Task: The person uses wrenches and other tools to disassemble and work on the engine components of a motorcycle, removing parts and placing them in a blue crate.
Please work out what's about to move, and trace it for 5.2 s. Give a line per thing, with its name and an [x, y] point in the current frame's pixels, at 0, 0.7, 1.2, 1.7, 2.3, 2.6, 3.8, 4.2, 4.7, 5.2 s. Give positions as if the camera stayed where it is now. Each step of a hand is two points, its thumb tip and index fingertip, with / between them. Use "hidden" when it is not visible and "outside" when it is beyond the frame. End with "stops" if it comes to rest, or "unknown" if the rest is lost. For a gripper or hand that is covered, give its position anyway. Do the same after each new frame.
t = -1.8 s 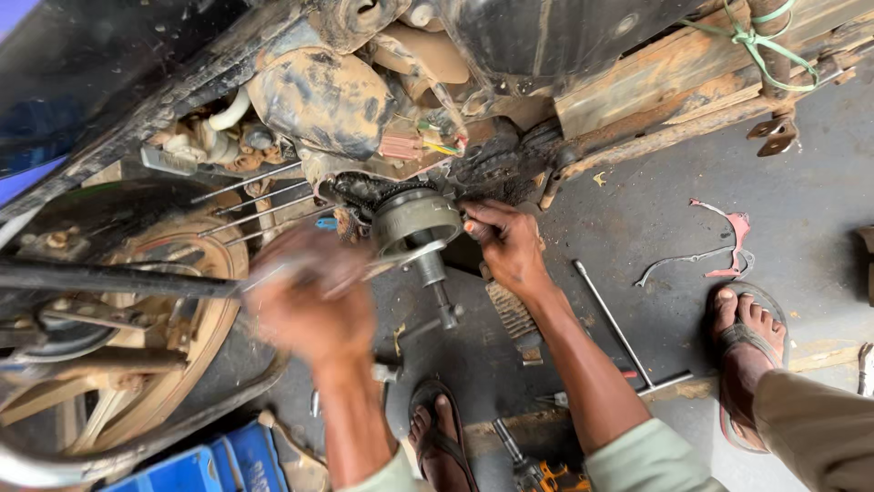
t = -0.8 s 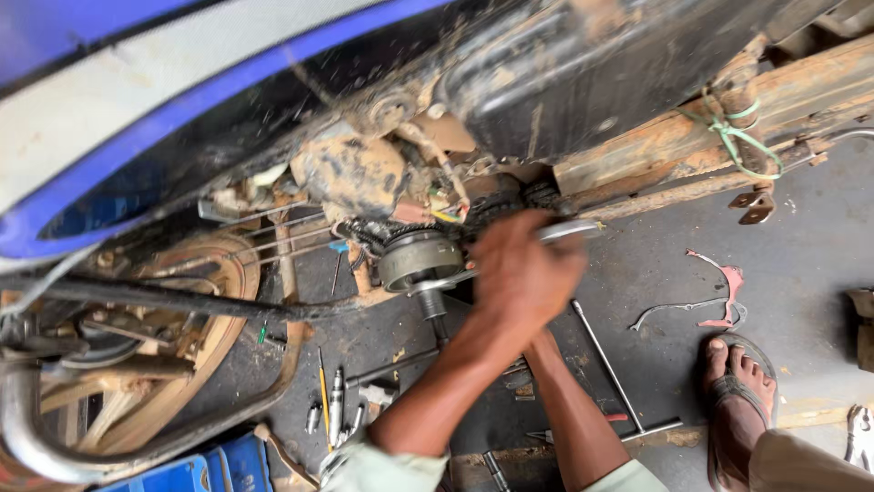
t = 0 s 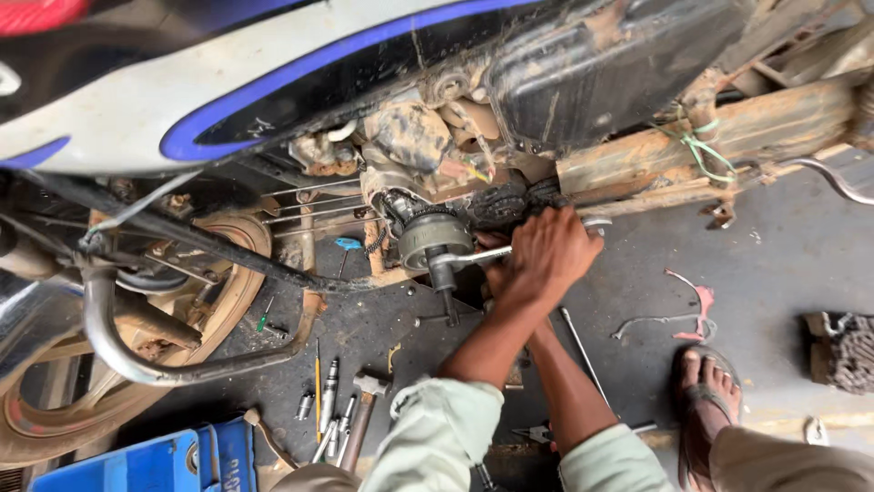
large silver open-end wrench: [516, 247] [338, 305] [378, 295] [379, 297] [376, 298] [374, 297] [347, 302] [367, 305] [318, 290] [330, 281]
left hand: [588, 238]/[564, 229] [258, 307]/[285, 323] [311, 300]/[328, 313] [307, 300]/[325, 311] [309, 300]/[327, 313] [310, 297]/[327, 310] [282, 291]/[291, 286] [299, 289]/[317, 296] [334, 231]/[312, 227] [243, 251]/[253, 260]
right hand: [487, 264]/[485, 252] [476, 257]/[474, 239] [480, 258]/[478, 244] [481, 260]/[479, 244] [479, 262]/[476, 247] [480, 263]/[480, 247] [479, 258]/[476, 243] stops

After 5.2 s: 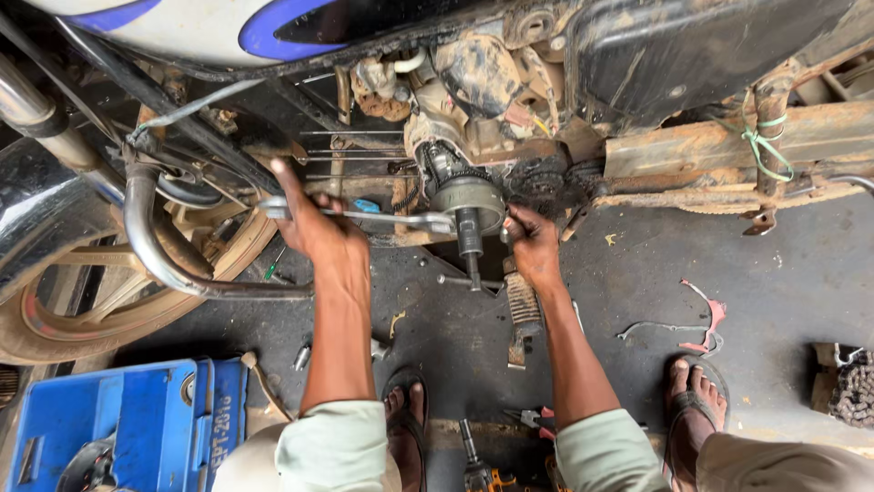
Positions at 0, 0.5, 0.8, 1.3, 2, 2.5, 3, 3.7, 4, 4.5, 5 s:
large silver open-end wrench: [363, 216] [384, 241] [390, 246] [396, 233] [393, 236] [392, 242] [394, 241] [398, 229] [396, 235] [400, 223] [398, 239]
left hand: [284, 168]/[290, 182] [306, 221]/[329, 221] [335, 233]/[360, 232] [336, 208]/[369, 210] [324, 206]/[360, 247] [328, 222]/[359, 251] [331, 217]/[361, 250] [360, 193]/[372, 230] [352, 194]/[367, 231] [365, 186]/[377, 223] [268, 249]/[325, 239]
right hand: [504, 221]/[506, 205] [504, 223]/[502, 207] [503, 222]/[502, 204] [502, 223]/[499, 205] [505, 224]/[505, 208] [511, 224]/[512, 206] [520, 231]/[512, 208] [512, 227]/[510, 211] [514, 231]/[508, 212] [505, 227]/[506, 211] [503, 227]/[504, 213]

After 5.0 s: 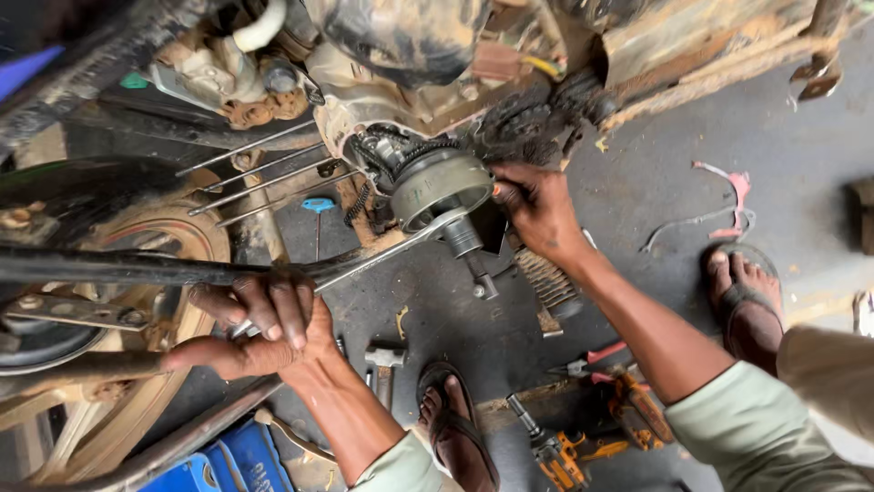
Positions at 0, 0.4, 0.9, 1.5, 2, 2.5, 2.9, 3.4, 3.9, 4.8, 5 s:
large silver open-end wrench: [352, 269] [350, 265] [395, 238] [464, 203] [602, 145] [545, 190] [553, 197] [560, 198] [550, 196] [558, 183] [571, 179]
threaded flywheel puller with T-handle: [468, 251] [470, 254] [478, 253] [505, 249] [466, 258] [446, 263] [447, 260] [448, 252] [447, 259] [458, 259] [461, 262]
left hand: [155, 372]/[239, 322] [195, 324]/[248, 313] [380, 221]/[380, 231] [497, 156]/[492, 177] [714, 102]/[689, 113] [678, 127]/[674, 129] [668, 147]/[662, 152] [702, 199]/[676, 168] [663, 149]/[658, 150] [688, 145]/[687, 137] [740, 124]/[706, 129]
right hand: [490, 189]/[485, 168] [493, 194]/[486, 184] [494, 197]/[487, 178] [489, 196]/[487, 175] [487, 205]/[498, 176] [485, 208]/[488, 187] [482, 193]/[483, 179] [479, 192]/[478, 179] [481, 200]/[484, 183] [494, 202]/[493, 180] [496, 203]/[491, 180]

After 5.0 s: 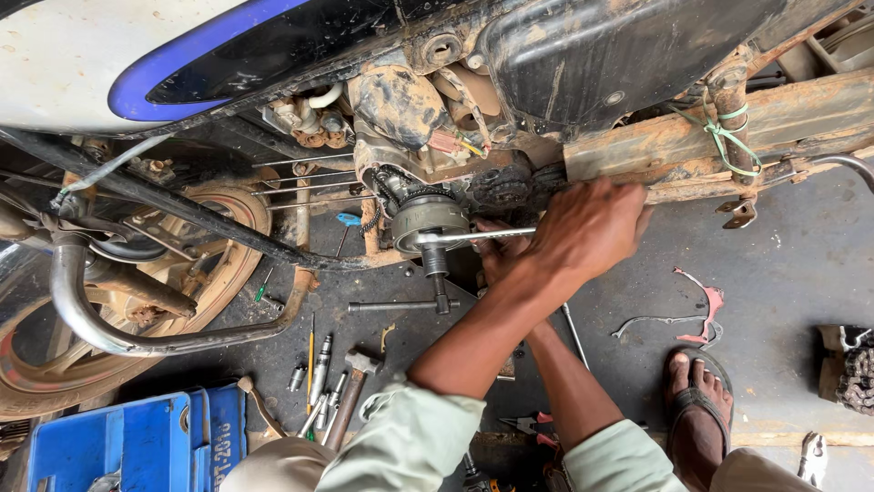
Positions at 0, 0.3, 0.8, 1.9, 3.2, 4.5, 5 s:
large silver open-end wrench: [526, 231] [516, 225] [527, 239] [521, 247] [353, 289] [353, 276] [378, 267]
left hand: [643, 217]/[624, 217] [651, 183]/[635, 206] [659, 235]/[637, 239] [605, 249]/[603, 240] [236, 250]/[240, 230] [270, 284]/[289, 277] [309, 268]/[339, 284]

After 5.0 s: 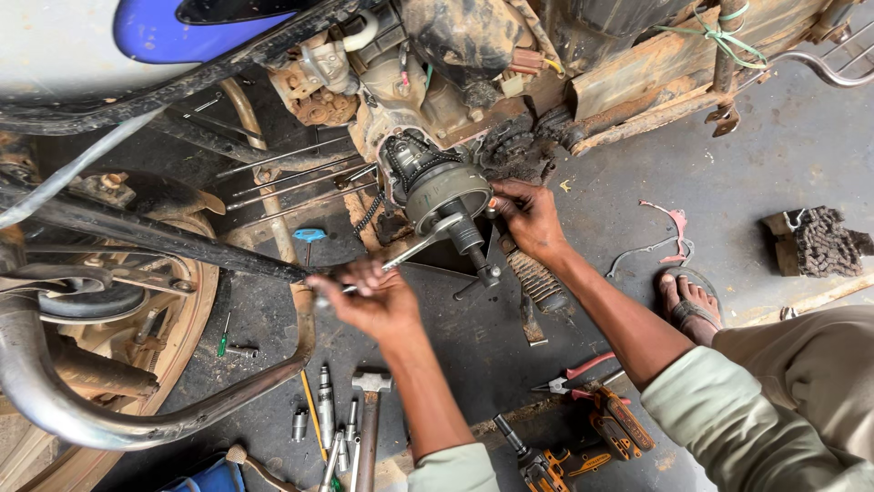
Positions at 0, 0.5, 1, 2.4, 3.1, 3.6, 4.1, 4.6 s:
large silver open-end wrench: [391, 262] [388, 262] [389, 267] [406, 263] [390, 265] [409, 256] [386, 266] [451, 214]
threaded flywheel puller with T-handle: [472, 249] [472, 249] [472, 249] [472, 249] [477, 252] [507, 240] [487, 248] [517, 222]
left hand: [308, 287]/[349, 295] [303, 266]/[347, 291] [300, 289]/[350, 304] [321, 277]/[357, 301] [320, 259]/[351, 283] [348, 256]/[384, 271] [288, 318]/[316, 311] [442, 200]/[433, 203]

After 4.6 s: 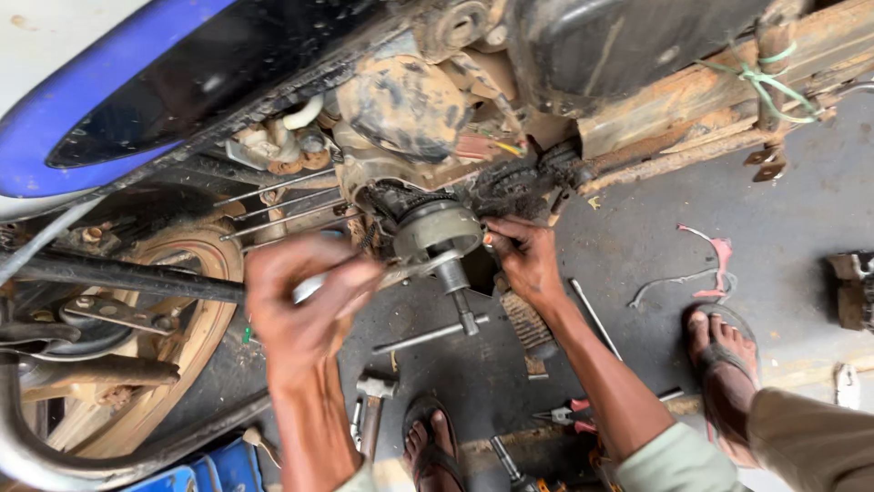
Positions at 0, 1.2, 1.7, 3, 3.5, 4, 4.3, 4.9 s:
large silver open-end wrench: [382, 277] [531, 221] [525, 221] [535, 231] [562, 241] [372, 315] [322, 309] [367, 286]
threaded flywheel puller with T-handle: [456, 288] [445, 284] [439, 276] [448, 282] stops
left hand: [374, 262]/[364, 265] [645, 172]/[656, 142] [679, 202]/[676, 151] [626, 215]/[676, 184] [597, 258]/[625, 224] [340, 291]/[355, 292] [212, 321]/[270, 340] [282, 298]/[326, 312]
right hand: [489, 239]/[483, 222] [502, 237]/[512, 210] [500, 256]/[493, 234] [479, 230]/[480, 215] [489, 229]/[488, 207] [486, 231]/[482, 214] stops

